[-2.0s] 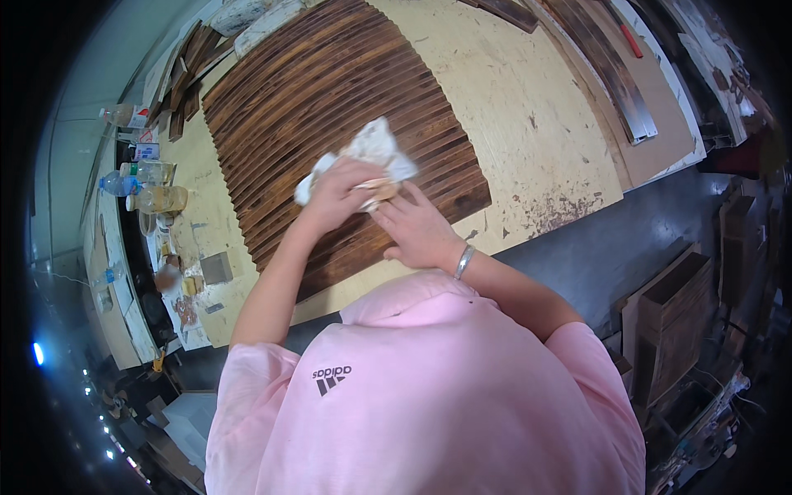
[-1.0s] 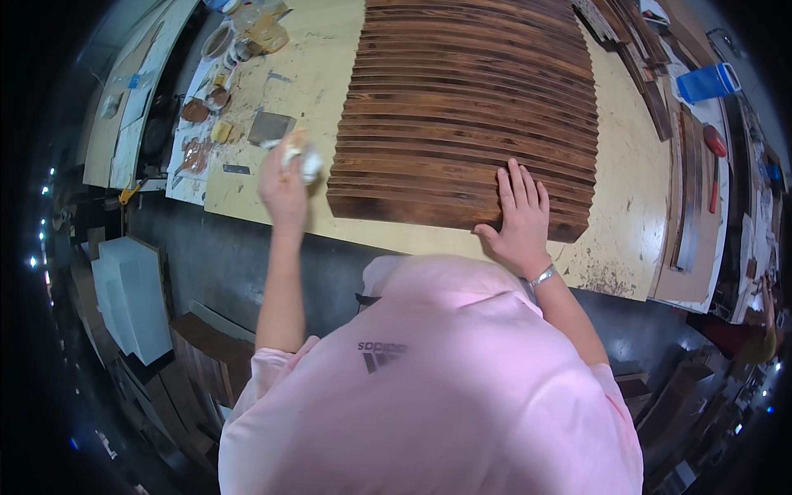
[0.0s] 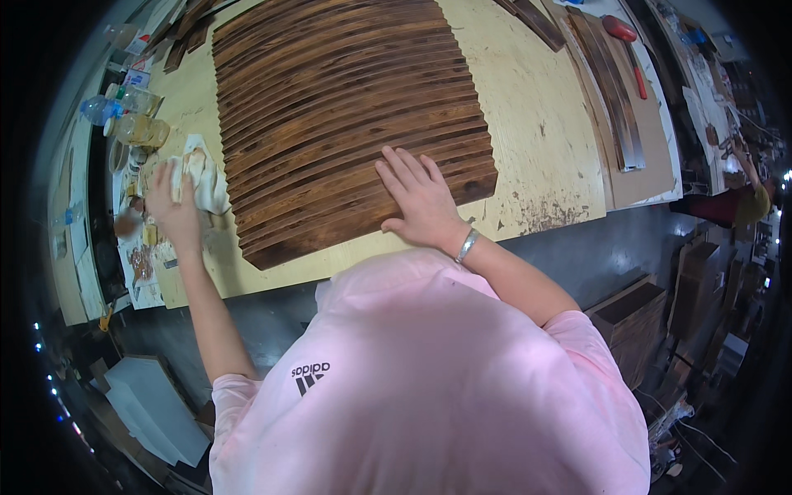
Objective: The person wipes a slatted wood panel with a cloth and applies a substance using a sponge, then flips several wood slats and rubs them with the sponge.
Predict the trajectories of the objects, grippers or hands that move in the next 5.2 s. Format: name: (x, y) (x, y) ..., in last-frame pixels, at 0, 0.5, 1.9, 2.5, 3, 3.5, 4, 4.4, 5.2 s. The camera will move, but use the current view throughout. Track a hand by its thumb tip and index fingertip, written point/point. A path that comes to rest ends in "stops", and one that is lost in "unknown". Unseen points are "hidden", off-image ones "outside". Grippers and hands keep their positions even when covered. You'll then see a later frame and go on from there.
bunch of dark wood slats: (369, 213) (369, 213) (380, 219) (381, 223) (382, 221) (379, 224) (374, 229) (381, 227) (395, 216)
left hand: (188, 176)/(175, 159) (308, 180)/(309, 166) (266, 236)/(259, 231) (255, 230)/(255, 251) (259, 227)/(251, 249) (250, 230)/(249, 236) (240, 233)/(242, 234) (230, 231)/(232, 227) (155, 240)/(147, 237)
right hand: (385, 227)/(380, 162) (407, 201)/(413, 158) (471, 186)/(481, 161) (475, 188)/(481, 177) (474, 187)/(484, 169) (491, 185)/(495, 166) (496, 184)/(499, 171) (496, 183)/(500, 170) (509, 181)/(506, 173)

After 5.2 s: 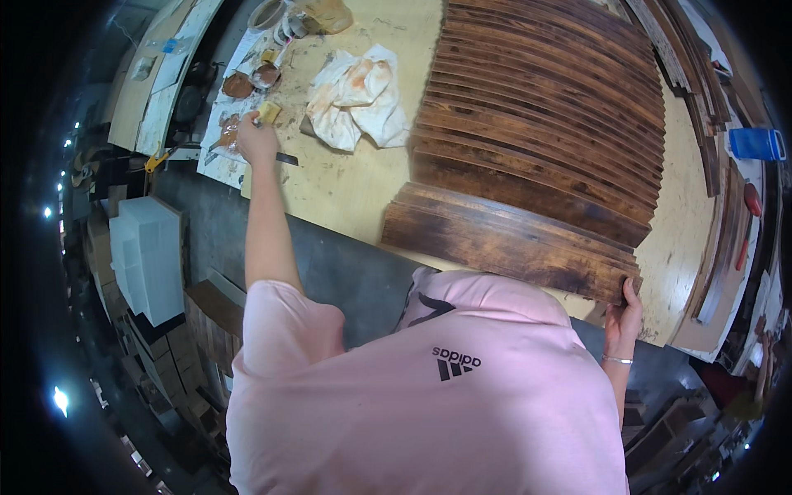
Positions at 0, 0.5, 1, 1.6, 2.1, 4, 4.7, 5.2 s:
small yellow sponge: (266, 113) (310, 70) (631, 241) (642, 258) (634, 245) (380, 185) (376, 181) (430, 192)
bunch of dark wood slats: (514, 241) (514, 252) (540, 255) (542, 255) (545, 251) (516, 244) (513, 242) (519, 244)
left hand: (263, 122)/(255, 114) (302, 74)/(294, 64) (611, 232)/(624, 221) (622, 242)/(633, 239) (613, 227)/(623, 215) (356, 182)/(374, 168) (360, 179)/(361, 162) (410, 196)/(421, 170)
right hand: (627, 279)/(626, 268) (620, 277)/(622, 268) (613, 274)/(618, 262) (605, 271)/(611, 261) (608, 266)/(611, 258) (615, 268)/(624, 251) (565, 277)/(572, 232) (571, 283)/(577, 242)

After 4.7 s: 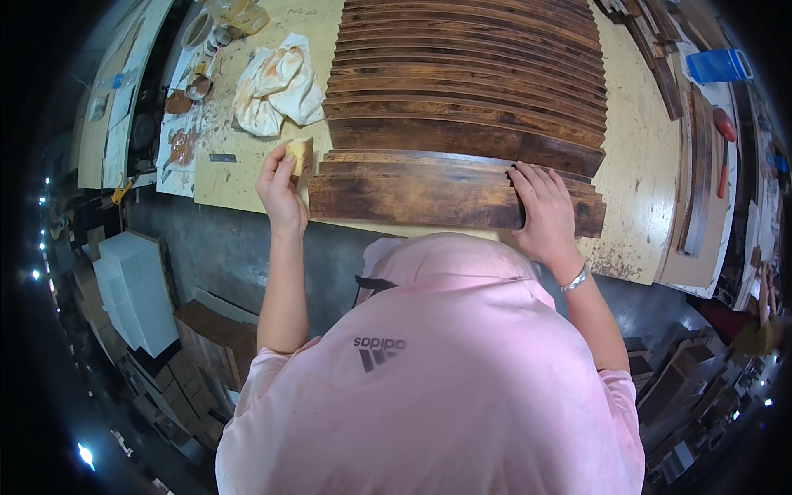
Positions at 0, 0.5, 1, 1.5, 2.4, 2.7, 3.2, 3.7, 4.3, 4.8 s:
small yellow sponge: (298, 156) (339, 151) (403, 165) (363, 164) (385, 155) (361, 158) (333, 159) (342, 159) (304, 159) (324, 153)
left hand: (289, 158)/(288, 142) (331, 162)/(337, 135) (381, 168)/(404, 152) (350, 164)/(373, 155) (374, 159)/(392, 157) (352, 160)/(373, 157) (328, 159)/(344, 159) (321, 160)/(339, 156) (297, 163)/(312, 157) (308, 153)/(322, 140)

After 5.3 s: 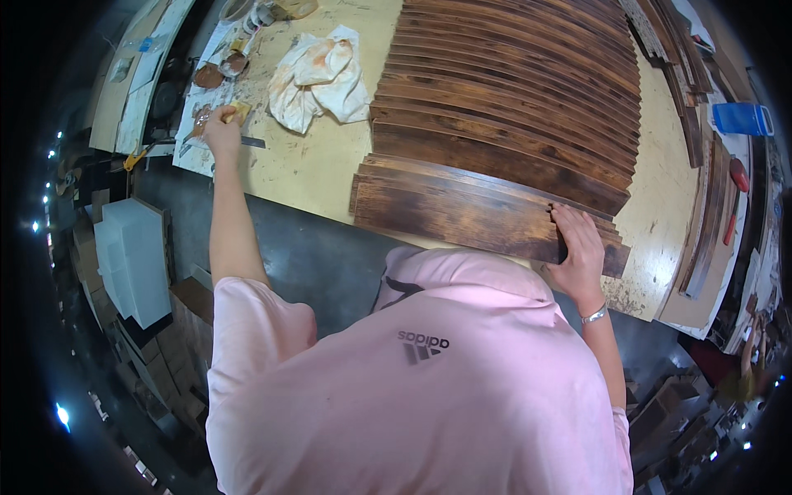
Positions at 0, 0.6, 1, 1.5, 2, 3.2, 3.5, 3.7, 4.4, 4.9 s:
bunch of dark wood slats: (485, 210) (489, 212) (491, 213) (490, 216) (490, 220) (500, 188) (506, 173) (504, 214) (496, 234) (485, 208)
left hand: (239, 116)/(233, 109) (361, 188)/(351, 163) (381, 201)/(373, 167) (381, 207)/(368, 164) (377, 190)/(357, 161) (386, 139)/(370, 117) (384, 136)/(368, 112) (361, 181)/(347, 158) (388, 218)/(369, 196) (380, 198)/(360, 173)
right hand: (554, 257)/(554, 213) (554, 259)/(573, 204) (605, 238)/(617, 225) (601, 252)/(619, 226) (609, 233)/(622, 221) (630, 235)/(629, 218) (638, 236)/(644, 217) (644, 261)/(653, 239) (604, 258)/(625, 243) (565, 246)/(602, 208)

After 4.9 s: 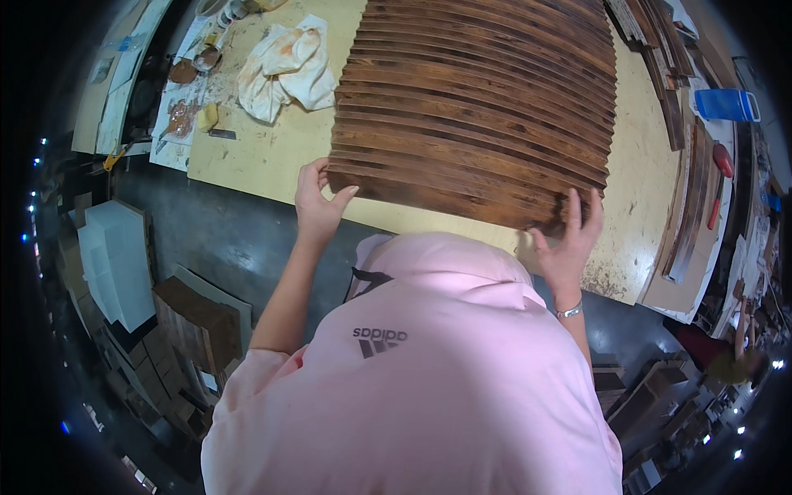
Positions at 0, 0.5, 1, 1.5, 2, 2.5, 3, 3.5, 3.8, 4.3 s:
stained white cloth: (285, 69) (291, 65) (328, 23) stops
gray sanding block: hidden hidden (276, 96) (284, 127) (329, 153) (404, 175) (387, 174) (324, 175) (408, 190) (499, 212)
left hand: (348, 184)/(327, 160) (261, 62)/(250, 57) (283, 58)/(270, 33) (289, 155)/(286, 89) (348, 167)/(308, 130) (415, 180)/(378, 147) (405, 188)/(379, 148) (344, 182)/(317, 145) (419, 208)/(418, 160) (489, 232)/(507, 188)
right hand: (540, 228)/(576, 187) (503, 177)/(520, 142) (514, 178)/(523, 142) (514, 173)/(524, 139) (503, 165)/(518, 136) unknown

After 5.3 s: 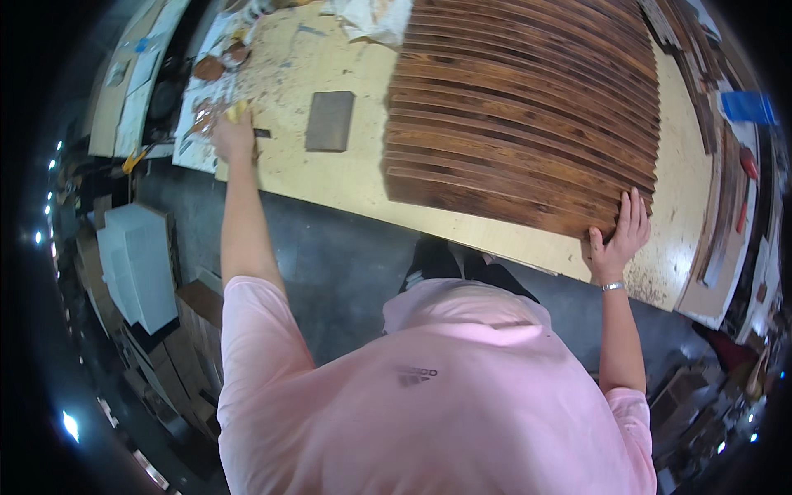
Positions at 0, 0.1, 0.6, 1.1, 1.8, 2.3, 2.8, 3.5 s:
small yellow sponge: (236, 111) (238, 112) (540, 206) (394, 181) (433, 189) (483, 207) (395, 181) (535, 201)
left hand: (245, 111)/(224, 115) (248, 111)/(229, 112) (509, 209)/(532, 183) (385, 187)/(395, 158) (445, 187)/(420, 176) (471, 196)/(444, 189) (401, 178)/(375, 172) (513, 198)/(522, 173)

